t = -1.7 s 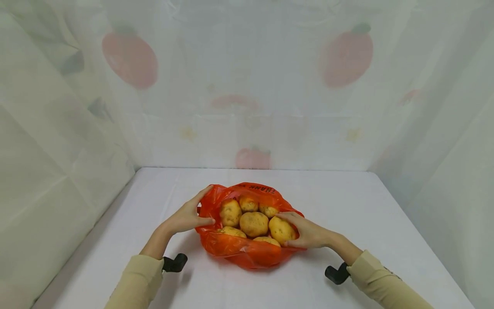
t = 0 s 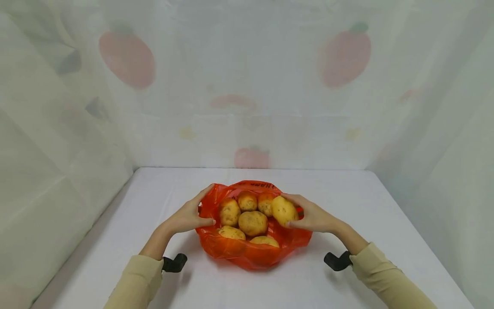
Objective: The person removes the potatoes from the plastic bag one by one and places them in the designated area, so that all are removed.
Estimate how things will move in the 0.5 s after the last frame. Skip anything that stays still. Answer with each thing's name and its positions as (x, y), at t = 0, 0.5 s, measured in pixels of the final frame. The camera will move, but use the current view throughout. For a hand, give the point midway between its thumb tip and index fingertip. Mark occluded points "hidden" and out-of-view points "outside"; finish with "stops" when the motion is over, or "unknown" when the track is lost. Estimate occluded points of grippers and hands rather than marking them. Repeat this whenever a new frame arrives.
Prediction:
yellow potato: (285, 211) (290, 201)
right hand: (278, 211) (284, 200)

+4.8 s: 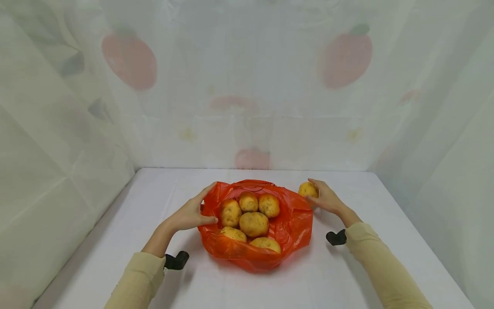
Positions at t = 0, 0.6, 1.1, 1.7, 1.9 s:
right hand: (303, 189) (301, 185) (300, 181) (284, 189) (277, 196)

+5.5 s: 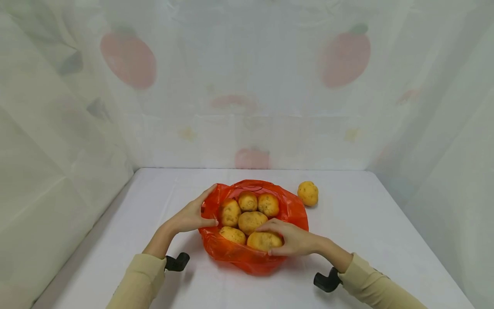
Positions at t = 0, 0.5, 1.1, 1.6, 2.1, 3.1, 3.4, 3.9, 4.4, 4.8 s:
yellow potato with dark spots: (265, 242) (269, 236) (279, 218) (290, 202) (301, 190) (318, 187) (324, 187) (331, 187) (332, 192) (332, 193)
right hand: (256, 244) (263, 236) (274, 218) (287, 202) (299, 190) (315, 185) (321, 184) (327, 185) (329, 188) (328, 189)

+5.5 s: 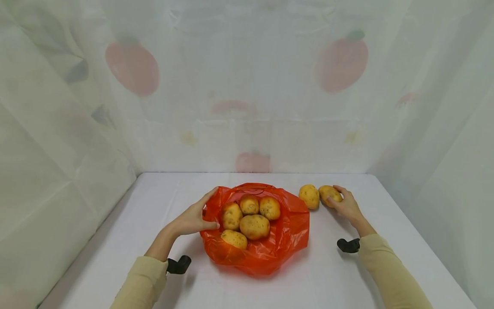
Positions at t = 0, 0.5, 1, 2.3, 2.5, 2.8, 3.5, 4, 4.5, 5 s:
right hand: (326, 192) (326, 191) (327, 190) (317, 180) (310, 181) (299, 184) (274, 199) (263, 210) (256, 218) (253, 223)

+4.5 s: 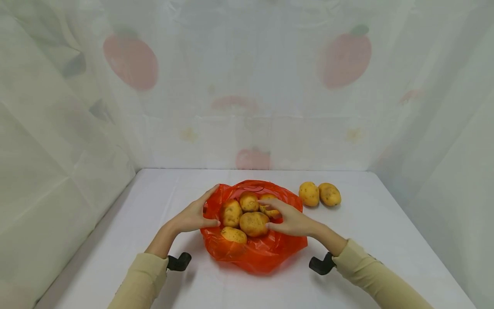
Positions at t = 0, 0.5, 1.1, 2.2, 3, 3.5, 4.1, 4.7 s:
brownish yellow potato: (254, 224) (254, 224) (254, 225) (254, 228) (255, 226) (259, 223) (269, 213) (285, 202)
right hand: (256, 215) (253, 221) (249, 225) (245, 229) (246, 228) (250, 224) (263, 213) (280, 201)

